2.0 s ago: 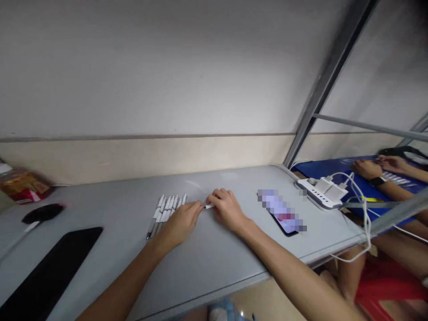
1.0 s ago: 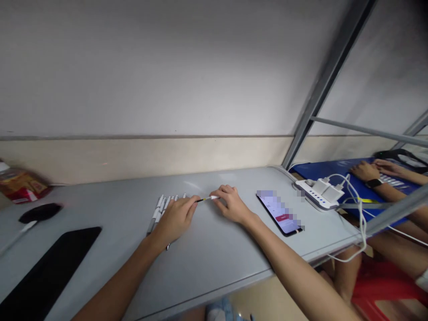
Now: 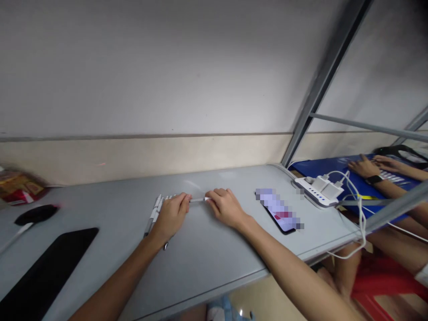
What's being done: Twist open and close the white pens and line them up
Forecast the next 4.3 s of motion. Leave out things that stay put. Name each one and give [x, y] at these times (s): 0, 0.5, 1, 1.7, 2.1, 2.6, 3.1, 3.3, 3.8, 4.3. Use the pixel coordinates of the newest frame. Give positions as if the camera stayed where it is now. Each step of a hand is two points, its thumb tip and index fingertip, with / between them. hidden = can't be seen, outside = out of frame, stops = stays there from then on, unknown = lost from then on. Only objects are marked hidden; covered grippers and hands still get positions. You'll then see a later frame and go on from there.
white pen with grey grip: [204, 200] [205, 201] [204, 203] [203, 201] [227, 193] [232, 193] [233, 194] [232, 193] [233, 193] [231, 197]
left hand: [191, 198]/[192, 207] [195, 203]/[195, 205] [200, 206]/[199, 206] [198, 206]/[198, 208] [183, 198]/[182, 195] [174, 217]/[176, 198] [176, 213]/[178, 199] [183, 213]/[183, 201] [187, 214]/[180, 211] [191, 216]/[181, 215]
right hand: [208, 201]/[206, 201] [208, 202]/[205, 202] [206, 206]/[205, 206] [208, 200]/[211, 199] [231, 176]/[227, 176] [230, 177]/[230, 172] [231, 176]/[230, 171] [230, 177]/[229, 171] [230, 177]/[229, 172] [225, 180]/[225, 181]

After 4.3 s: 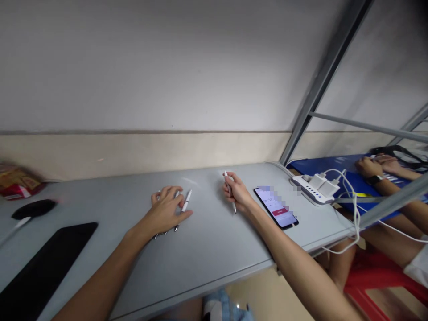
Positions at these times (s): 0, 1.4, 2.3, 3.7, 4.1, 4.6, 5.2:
white pen with grey grip: [184, 209] [195, 198] [195, 194] [199, 201] [202, 195] [195, 193] [199, 199]
left hand: [190, 212]/[179, 211] [192, 201]/[194, 200] [186, 199]/[188, 204] [193, 203]/[194, 209] [193, 201]/[199, 196] [190, 198]/[194, 195] [193, 202]/[195, 206]
right hand: [224, 177]/[224, 177] [205, 199]/[204, 204] [206, 199]/[203, 193] [208, 202]/[200, 201] [216, 196]/[207, 194] [220, 189]/[212, 185] [209, 200]/[199, 199]

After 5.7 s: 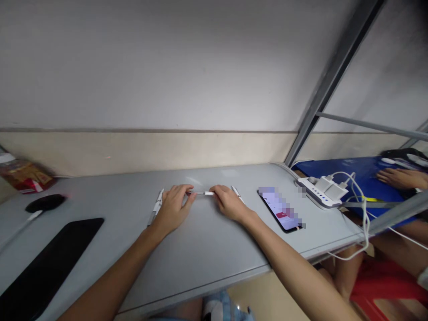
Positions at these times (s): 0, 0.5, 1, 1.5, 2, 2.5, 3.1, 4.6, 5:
white pen with grey grip: [207, 193] [207, 193] [208, 193] [206, 198] [204, 204] [210, 191] [237, 194] stops
left hand: [195, 195]/[194, 191] [192, 194]/[195, 196] [197, 197]/[196, 197] [194, 197]/[195, 201] [197, 206]/[198, 214] [202, 204]/[200, 201] [189, 196]/[188, 196] [181, 200]/[179, 197] [181, 199]/[178, 196]
right hand: [217, 196]/[209, 194] [218, 198]/[209, 196] [215, 198]/[208, 196] [209, 200]/[208, 200] [206, 208]/[208, 212] [221, 185]/[222, 182] [236, 174]/[236, 171] stops

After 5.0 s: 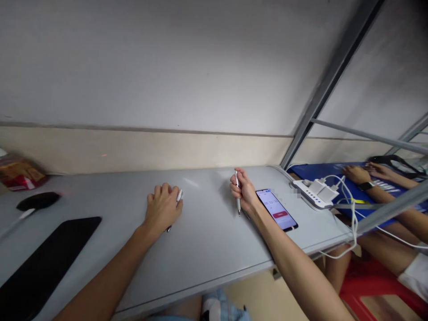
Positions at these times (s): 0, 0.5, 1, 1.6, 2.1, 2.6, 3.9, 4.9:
white pen with grey grip: [238, 193] [239, 192] [246, 198] [244, 202] [244, 202] hidden hidden hidden
white pen with grey grip: [175, 209] [175, 209] [175, 209] [178, 210] [179, 209] [204, 200] stops
left hand: [180, 199]/[178, 196] [182, 199]/[178, 197] [182, 199]/[178, 199] [184, 200]/[179, 203] [186, 202]/[178, 206] [203, 202]/[201, 204] [193, 200]/[191, 208] [196, 202]/[197, 205]
right hand: [237, 173]/[237, 172] [238, 172]/[238, 173] [238, 176]/[237, 180] [239, 189]/[237, 189] [239, 187]/[237, 188] [212, 200]/[210, 195] [213, 197]/[211, 195] [216, 199]/[212, 201]

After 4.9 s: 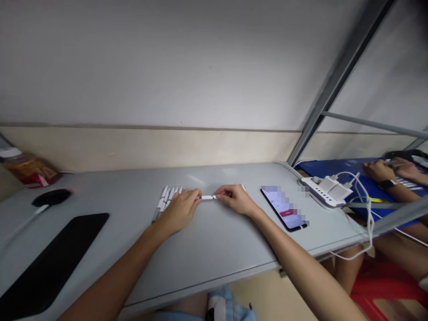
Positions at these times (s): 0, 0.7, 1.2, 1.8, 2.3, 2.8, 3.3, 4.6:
left hand: [199, 200]/[200, 202] [197, 196]/[203, 191] [197, 196]/[204, 193] [199, 197]/[203, 195] [201, 200]/[202, 200] [200, 198]/[201, 197] [199, 198]/[201, 198] [194, 199]/[193, 208]
right hand: [219, 197]/[216, 198] [230, 189]/[224, 188] [226, 189]/[221, 188] [219, 194]/[215, 192] [216, 194]/[214, 193] [223, 186]/[220, 199] [221, 192]/[222, 199] [217, 198]/[215, 197]

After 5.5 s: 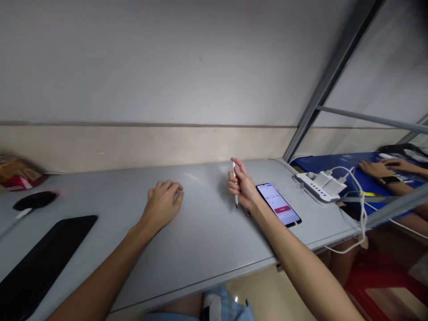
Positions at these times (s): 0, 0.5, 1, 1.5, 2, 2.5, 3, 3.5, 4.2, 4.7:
white pen with grey grip: [235, 185] [237, 185] [236, 186] [235, 184] [237, 182] [242, 198] [243, 198] [246, 201] [246, 201] hidden
white pen with grey grip: hidden hidden [168, 205] [168, 205] [168, 205] [169, 206] [169, 205] [171, 203] [192, 191] [194, 196]
left hand: [183, 193]/[183, 194] [180, 194]/[179, 193] [174, 194]/[170, 191] [174, 195]/[170, 194] [173, 194]/[167, 196] [176, 196]/[171, 197] [176, 196]/[170, 197] [177, 196]/[170, 197] [195, 194]/[193, 195] [197, 199]/[199, 194]
right hand: [235, 166]/[231, 161] [236, 166]/[234, 161] [235, 167]/[234, 163] [236, 166]/[235, 162] [235, 166]/[234, 164] [229, 182]/[229, 182] [230, 185]/[228, 183] [233, 173]/[231, 172] [231, 169]/[231, 170] [209, 190]/[213, 200]

